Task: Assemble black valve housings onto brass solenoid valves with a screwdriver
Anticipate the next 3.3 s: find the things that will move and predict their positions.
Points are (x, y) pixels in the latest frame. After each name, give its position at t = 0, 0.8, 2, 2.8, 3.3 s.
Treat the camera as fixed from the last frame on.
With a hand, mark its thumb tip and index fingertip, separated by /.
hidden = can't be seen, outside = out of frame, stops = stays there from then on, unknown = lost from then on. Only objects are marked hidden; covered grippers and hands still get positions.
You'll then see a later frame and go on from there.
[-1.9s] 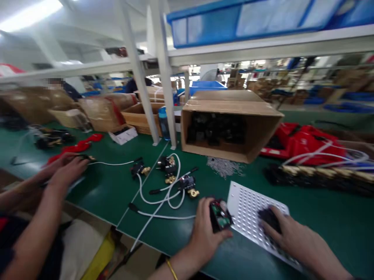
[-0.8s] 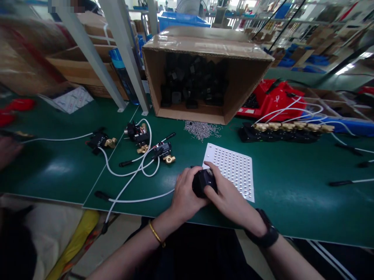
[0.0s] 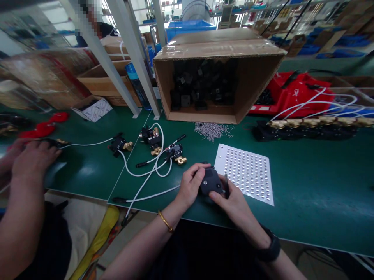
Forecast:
black and brass solenoid valve with white cable: (209, 184) (205, 184) (205, 180) (219, 169) (220, 169)
black plastic housing cover: (212, 183) (207, 182) (208, 180) (216, 173) (218, 173)
thin black tweezers: (227, 185) (226, 188) (227, 185) (239, 178) (237, 131)
left hand: (204, 168)/(211, 168) (207, 187)/(210, 169) (203, 184)/(195, 157) (194, 124)/(204, 127) (209, 134)/(206, 133)
right hand: (209, 191)/(211, 176) (206, 194)/(210, 177) (210, 188)/(211, 177) (244, 183)/(229, 175) (231, 132)/(232, 133)

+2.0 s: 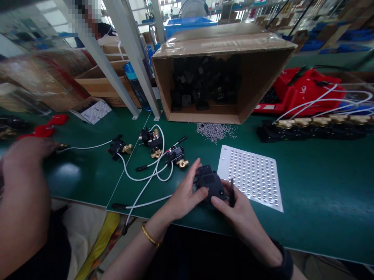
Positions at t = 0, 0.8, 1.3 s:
black and brass solenoid valve with white cable: (207, 185) (222, 173) (223, 173)
black plastic housing cover: (210, 185) (219, 177) (221, 177)
thin black tweezers: (232, 193) (245, 184) (240, 133)
left hand: (206, 192)/(197, 162) (196, 127)/(206, 129) (211, 136)/(208, 135)
right hand: (214, 196)/(215, 183) (250, 190)/(233, 180) (233, 134)/(235, 134)

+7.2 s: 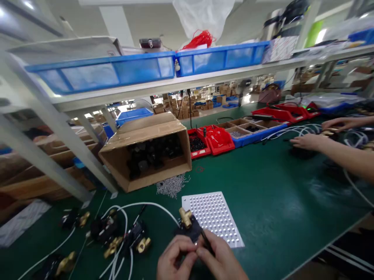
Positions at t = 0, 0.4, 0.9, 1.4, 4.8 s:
thin black tweezers: (206, 241) (210, 218) (205, 229) (205, 228) (198, 177)
right hand: (195, 244)/(198, 250) (205, 221)/(203, 220) (202, 230)/(200, 232) (201, 233)/(199, 235) (203, 174)/(194, 170)

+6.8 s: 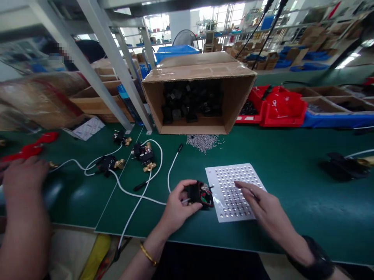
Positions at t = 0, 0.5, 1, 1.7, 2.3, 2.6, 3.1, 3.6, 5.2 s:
black and brass solenoid valve with white cable: (200, 195) (211, 204) (200, 206) (221, 240) (220, 237) (220, 236) (202, 198) (204, 195) (203, 193)
thin black tweezers: (251, 193) (230, 194) (216, 212) (258, 212) (260, 212) (259, 212) (261, 213) (237, 200) (236, 196)
left hand: (201, 203)/(195, 183) (159, 215)/(166, 200) (212, 215)/(191, 186) (233, 275)/(232, 233) (232, 263)/(229, 233) (230, 262)/(229, 232) (216, 221)/(200, 185) (215, 213)/(198, 182) (214, 211)/(193, 179)
right hand: (237, 190)/(229, 187) (220, 194)/(215, 203) (206, 210)/(202, 204) (241, 207)/(241, 207) (243, 206)/(242, 211) (243, 207)/(241, 211) (246, 209)/(248, 209) (229, 196)/(229, 197) (224, 194)/(224, 193)

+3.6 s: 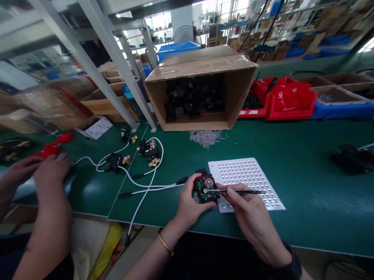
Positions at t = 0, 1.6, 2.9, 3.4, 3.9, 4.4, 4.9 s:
black and brass solenoid valve with white cable: (206, 188) (205, 185) (212, 184) (210, 185) (218, 188) (215, 188) (204, 190)
black plastic housing cover: hidden hidden (230, 122) (276, 153) (230, 180) (220, 185) (206, 189)
thin black tweezers: (237, 191) (235, 188) hidden hidden hidden hidden (225, 189)
left hand: (216, 205)/(200, 175) (215, 202)/(194, 172) (215, 195)/(201, 171) (215, 194)/(202, 170) (226, 199)/(220, 176) (223, 201)/(215, 174) (196, 178)/(201, 175)
right hand: (228, 187)/(229, 188) (223, 185)/(225, 185) (226, 123)/(230, 116) (264, 152)/(266, 147) (229, 172)/(221, 169) (216, 187)/(215, 172) (205, 197)/(207, 185)

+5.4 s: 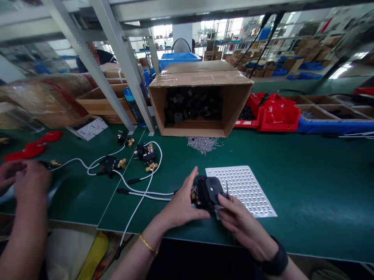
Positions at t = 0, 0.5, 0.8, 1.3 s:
black and brass solenoid valve with white cable: (206, 194) (204, 173) (206, 176) (206, 176)
black plastic housing cover: (214, 191) (202, 178) (205, 180) (205, 180)
thin black tweezers: (227, 191) (215, 177) (233, 173) (230, 143)
left hand: (208, 208)/(197, 171) (159, 129)/(153, 130) (182, 142)/(185, 144) (201, 152)/(203, 152)
right hand: (218, 196)/(216, 200) (222, 184)/(208, 175) (235, 172)/(227, 169) (233, 150)/(228, 151)

